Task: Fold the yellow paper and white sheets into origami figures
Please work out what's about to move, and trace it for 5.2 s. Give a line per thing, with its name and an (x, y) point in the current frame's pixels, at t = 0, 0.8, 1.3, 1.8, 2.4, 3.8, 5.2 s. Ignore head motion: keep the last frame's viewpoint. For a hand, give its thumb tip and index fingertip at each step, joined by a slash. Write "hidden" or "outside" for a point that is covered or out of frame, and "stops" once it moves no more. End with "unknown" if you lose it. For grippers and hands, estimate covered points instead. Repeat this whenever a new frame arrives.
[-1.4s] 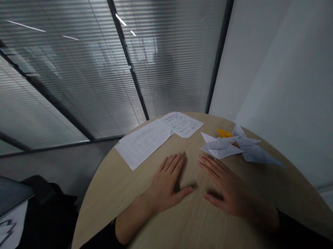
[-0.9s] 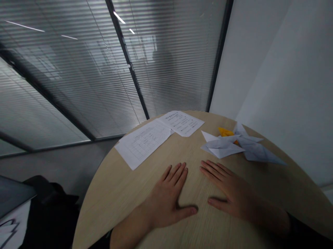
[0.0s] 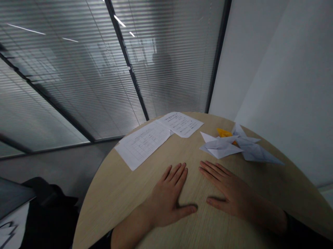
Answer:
white origami paper: (220, 150) (220, 150) (219, 150) (194, 166) (183, 151) (186, 167) (194, 167)
left hand: (196, 214)/(191, 169) (194, 206)/(191, 170) (181, 173)/(181, 161) (184, 163)/(185, 156) (167, 148)/(171, 150) (190, 168)/(189, 168) (194, 169)/(184, 155)
right hand: (208, 197)/(197, 170) (210, 188)/(200, 168) (220, 149)/(218, 148) (195, 163)/(192, 163) (198, 159)/(198, 156) (196, 170)/(191, 162) (199, 165)/(195, 162)

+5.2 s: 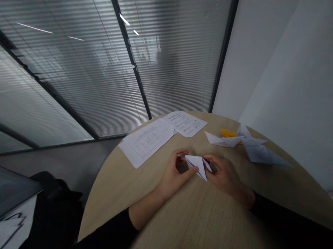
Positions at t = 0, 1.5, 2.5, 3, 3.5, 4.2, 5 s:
white origami paper: (198, 166) (196, 157) (194, 164) (195, 169) (193, 165) (197, 168) (195, 160)
left hand: (197, 169)/(188, 154) (189, 163)/(186, 159) (191, 164)/(185, 161) (186, 161)/(182, 159) (192, 163)/(191, 162) (191, 163)/(192, 161) (183, 165)/(181, 165)
right hand: (203, 165)/(199, 162) (204, 162)/(200, 152) (204, 168)/(200, 170) (201, 166)/(199, 157) (202, 165)/(200, 155) (201, 171)/(197, 164) (205, 161)/(204, 157)

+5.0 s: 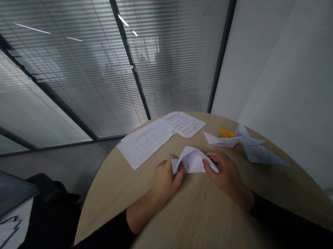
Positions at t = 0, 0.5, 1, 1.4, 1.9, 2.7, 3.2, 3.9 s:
white origami paper: (194, 161) (187, 157) (185, 161) (189, 170) (193, 185) (192, 184) (203, 165) (188, 168)
left hand: (182, 166)/(180, 166) (178, 158)/(179, 153) (182, 163)/(176, 154) (189, 171)/(183, 165) (191, 175)/(187, 172) (193, 188)/(190, 179) (186, 168)/(180, 165) (170, 160)/(167, 153)
right hand: (204, 162)/(203, 158) (206, 165)/(198, 154) (196, 170)/(195, 161) (192, 181)/(193, 166) (192, 195)/(196, 176) (194, 180)/(201, 181) (206, 159)/(211, 162) (207, 153)/(210, 153)

